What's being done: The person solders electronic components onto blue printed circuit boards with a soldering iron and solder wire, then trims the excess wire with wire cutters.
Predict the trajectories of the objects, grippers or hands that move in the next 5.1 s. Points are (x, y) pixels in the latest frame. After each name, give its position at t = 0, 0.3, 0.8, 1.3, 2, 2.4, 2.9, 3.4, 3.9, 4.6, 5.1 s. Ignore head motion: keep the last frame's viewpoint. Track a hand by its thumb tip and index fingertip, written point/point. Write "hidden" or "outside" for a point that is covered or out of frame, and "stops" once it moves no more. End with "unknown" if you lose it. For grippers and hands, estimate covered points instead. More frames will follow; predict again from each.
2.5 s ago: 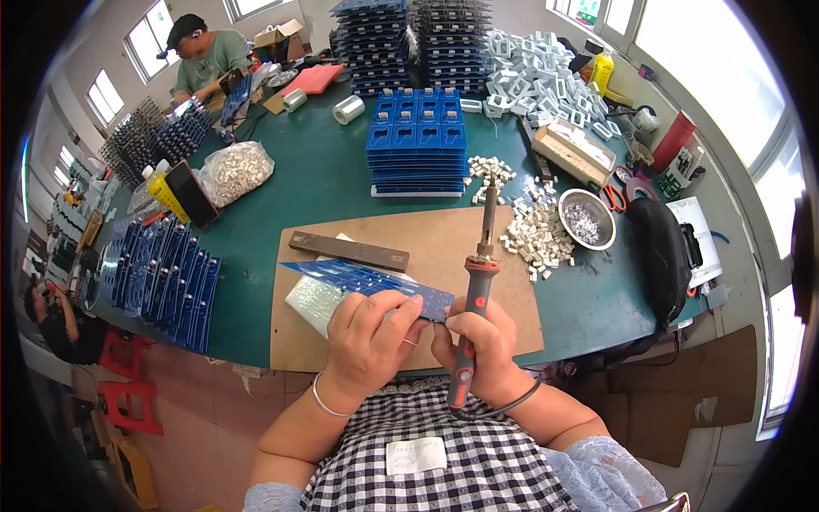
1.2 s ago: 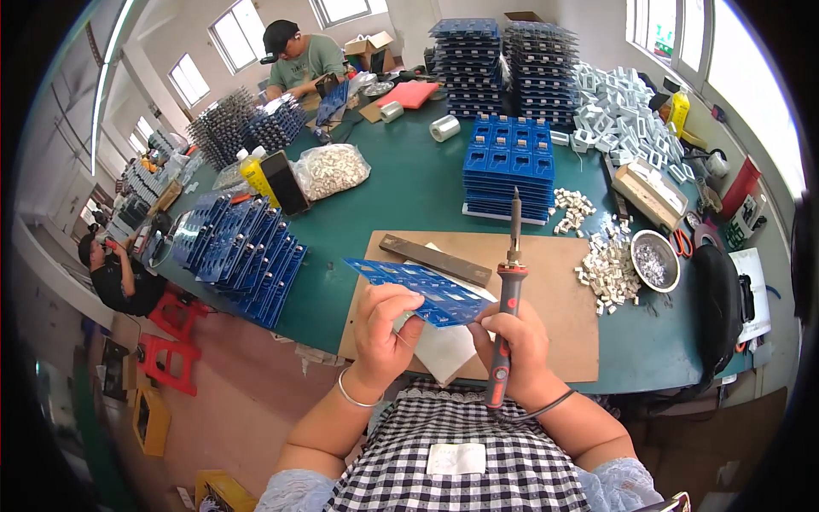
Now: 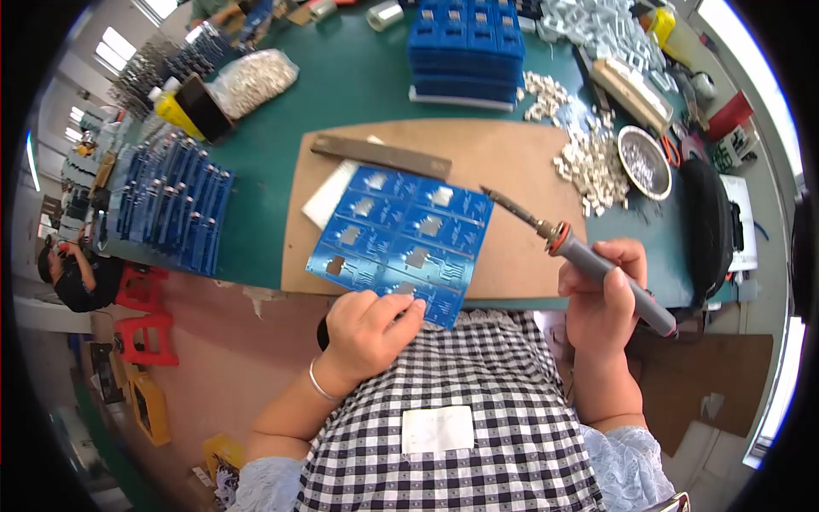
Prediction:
blue circuit board panel: (402, 241) (408, 245) (407, 249) (405, 243) (243, 278) (320, 349) (313, 357) (312, 356) (291, 353) (320, 215) (312, 207)
grey and red soldering iron: (582, 259) (573, 283) (555, 275) (549, 266) (525, 220) (397, 244) (325, 277) (327, 281) (336, 255) (419, 172) (409, 171)
thin solder wire: hidden hidden hidden hidden hidden hidden hidden hidden hidden (321, 260) (332, 289)
left hand: (411, 312)/(417, 309) (410, 321)/(426, 319) (408, 320)/(431, 327) (407, 322)/(427, 321) (175, 232)/(180, 225) (301, 283)/(295, 287) (310, 296)/(300, 292) (314, 298)/(301, 292) (281, 298)/(279, 295) (321, 215)/(311, 202) (315, 236)/(313, 238)
right hand: (615, 274)/(598, 246) (600, 296)/(588, 273) (561, 304)/(566, 269) (541, 311)/(552, 264) (512, 275)/(517, 235) (392, 302)/(393, 266) (342, 303)/(323, 295) (340, 303)/(324, 297) (334, 290)/(324, 273) (387, 200)/(400, 185) (384, 213)/(392, 201)

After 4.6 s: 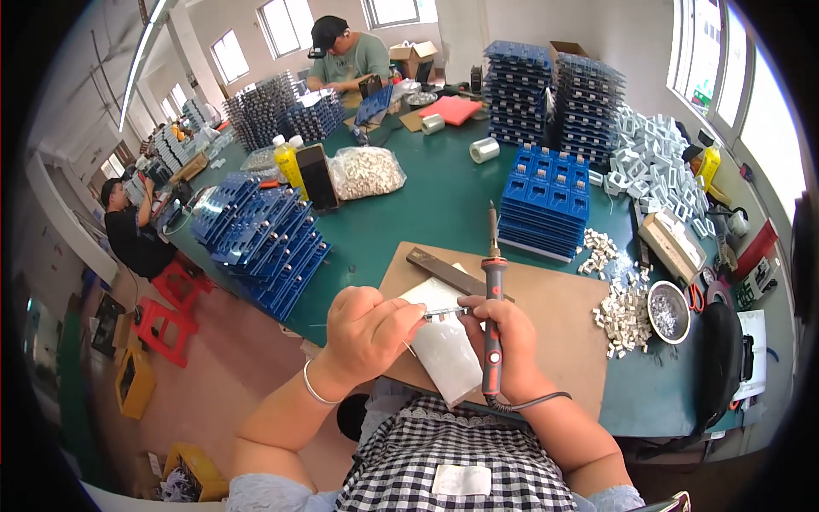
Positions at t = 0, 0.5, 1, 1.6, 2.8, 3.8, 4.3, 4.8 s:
blue circuit board panel: (416, 316) (413, 309) (412, 319) (431, 332) stops
grey and red soldering iron: (493, 305) (487, 303) (470, 312) (570, 381) (535, 435) (537, 436) (532, 431) (532, 430)
thin solder wire: (409, 348) (408, 371) (406, 390) (445, 408) hidden (463, 391) stops
left hand: (417, 316)/(417, 306) (410, 330)/(412, 331) (413, 359)/(418, 362) (448, 393)/(457, 385) (451, 386)/(455, 381) (454, 386)/(457, 381) (455, 398)/(456, 386) (454, 397)/(456, 386)
right hand: (463, 319)/(478, 311) (459, 328)/(471, 321) (459, 345)/(460, 330) (546, 416)/(566, 388) (524, 444)/(534, 426) (531, 444)/(536, 425) (535, 437)/(534, 424) (534, 436)/(533, 423)

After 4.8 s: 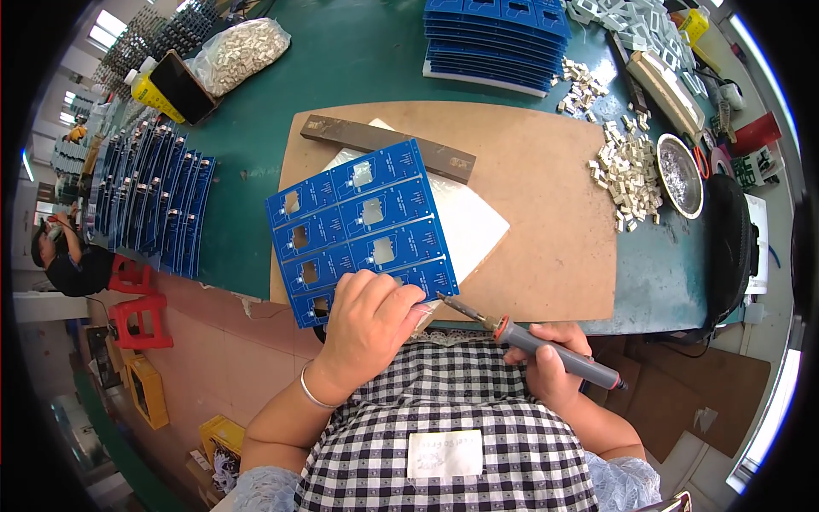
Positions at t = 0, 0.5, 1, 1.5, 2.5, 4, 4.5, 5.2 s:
grey and red soldering iron: (531, 342) (530, 341) (534, 342) (531, 342) (660, 280) (688, 232) stops
blue-handled wire cutters: (774, 256) (774, 256) (774, 256) (774, 256) (774, 256) (774, 256) (774, 256) (605, 381)
thin solder wire: (429, 303) (430, 302) (431, 301) (424, 326) hidden hidden hidden hidden
right hand: (535, 351)/(532, 331) (535, 349)/(530, 332) (543, 351)/(539, 332) (531, 348)/(529, 332) (673, 279)/(670, 281) (762, 289)/(770, 281) (765, 258)/(766, 261) (641, 379)/(635, 369)

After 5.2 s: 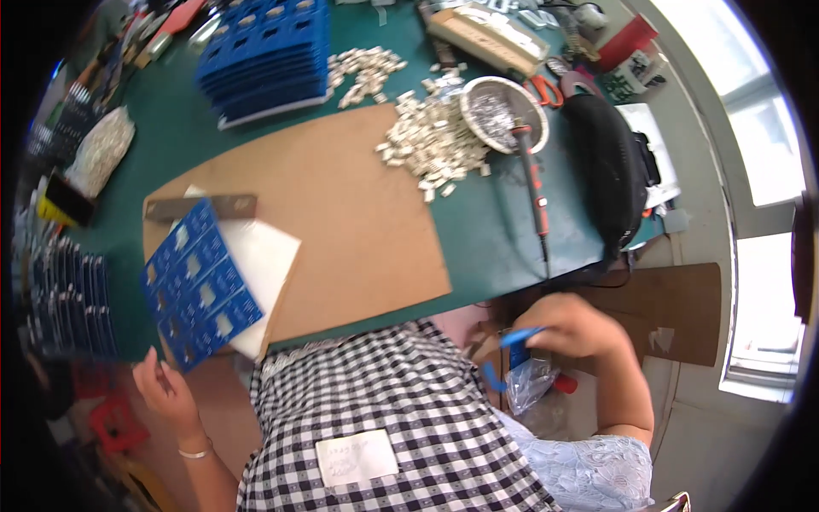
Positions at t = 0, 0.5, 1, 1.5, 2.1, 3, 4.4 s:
blue circuit board panel: (198, 284) (198, 284) (209, 304) (216, 335) (220, 331) (218, 328) (210, 272)
blue-handled wire cutters: (496, 352) (452, 382) (405, 356) (379, 314) (356, 319) (357, 308) (587, 204)
left hand: (162, 366)/(149, 349) (178, 366)/(178, 363) (200, 380)/(199, 358) (236, 423)/(237, 374) (234, 420)/(240, 375) (242, 418)/(244, 374) (225, 373)/(229, 353)
right hand: (528, 343)/(517, 333) (454, 409)/(437, 358) (430, 398)/(398, 343) (412, 343)/(393, 285) (397, 348)/(375, 293) (390, 336)/(383, 302) (582, 219)/(599, 202)

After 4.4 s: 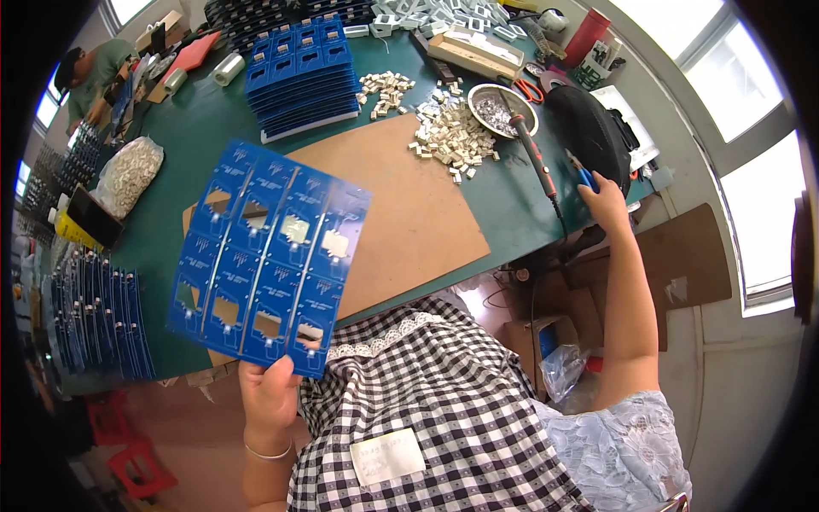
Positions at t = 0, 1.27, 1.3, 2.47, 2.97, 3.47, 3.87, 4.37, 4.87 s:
blue circuit board panel: (269, 256) (250, 247) (256, 243) (269, 276) stops
grey and red soldering iron: (532, 154) (532, 154) (532, 154) (521, 179) (451, 268) (444, 271) (441, 268) (439, 267) (448, 265)
blue-handled wire cutters: (582, 173) (635, 124) (635, 124) hidden hidden hidden hidden hidden hidden
left hand: (285, 356)/(290, 335) (274, 345)/(268, 311) (276, 343)/(272, 309) (227, 373)/(215, 382) (330, 298)/(324, 292) (329, 293)/(324, 286) (332, 292)/(327, 285) (333, 293)/(329, 287) (334, 298)/(330, 290)
right hand: (581, 188)/(592, 173) (654, 143)/(655, 133) (644, 156)/(643, 146) (555, 184)/(539, 180) (466, 296)/(472, 258) (443, 293)/(451, 262) (442, 289)/(450, 258) (439, 287)/(447, 256) (450, 287)/(457, 257)

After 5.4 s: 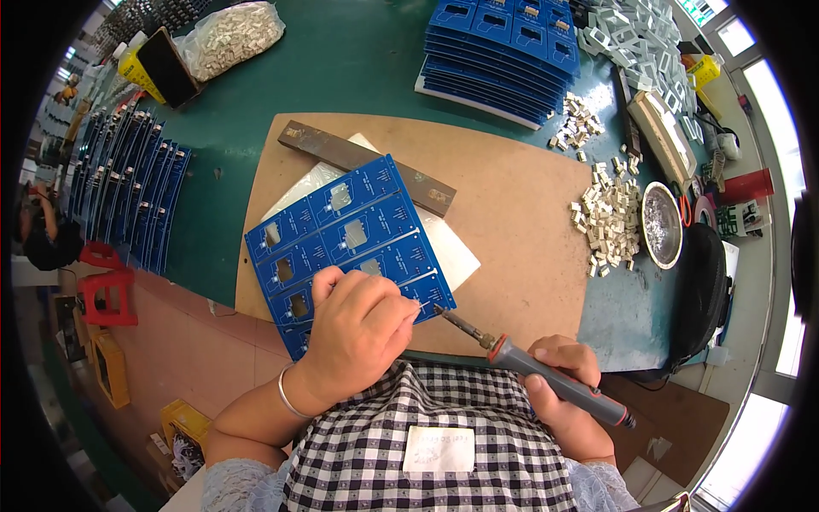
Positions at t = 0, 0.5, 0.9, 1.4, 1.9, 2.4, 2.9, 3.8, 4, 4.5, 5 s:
blue circuit board panel: (349, 252) (350, 253) (349, 254) (347, 250) (227, 216) (280, 262) (287, 305) (284, 312) (207, 264) (82, 155) (89, 180)
grey and red soldering iron: (532, 367) (536, 372) (564, 350) (578, 298) (575, 304) (575, 288) (584, 289) stops
thin solder wire: (424, 305) (421, 310) (374, 297) hidden hidden hidden hidden hidden hidden (105, 253) (119, 263)
left hand: (406, 315)/(410, 312) (404, 317)/(405, 314) (364, 315)/(357, 307) (384, 332)/(392, 302) (177, 266)/(158, 250) (185, 240)/(190, 228) (222, 271)/(229, 250) (210, 270)/(217, 252) (120, 262)/(122, 250) (45, 213)/(45, 211) (41, 171)/(46, 153)
right hand: (518, 379)/(542, 354) (521, 382)/(544, 361) (550, 372)/(576, 346) (574, 318)/(587, 293) (565, 291)/(574, 273) (571, 289)/(579, 266) (574, 293)/(582, 276) (581, 294)/(590, 276) stops

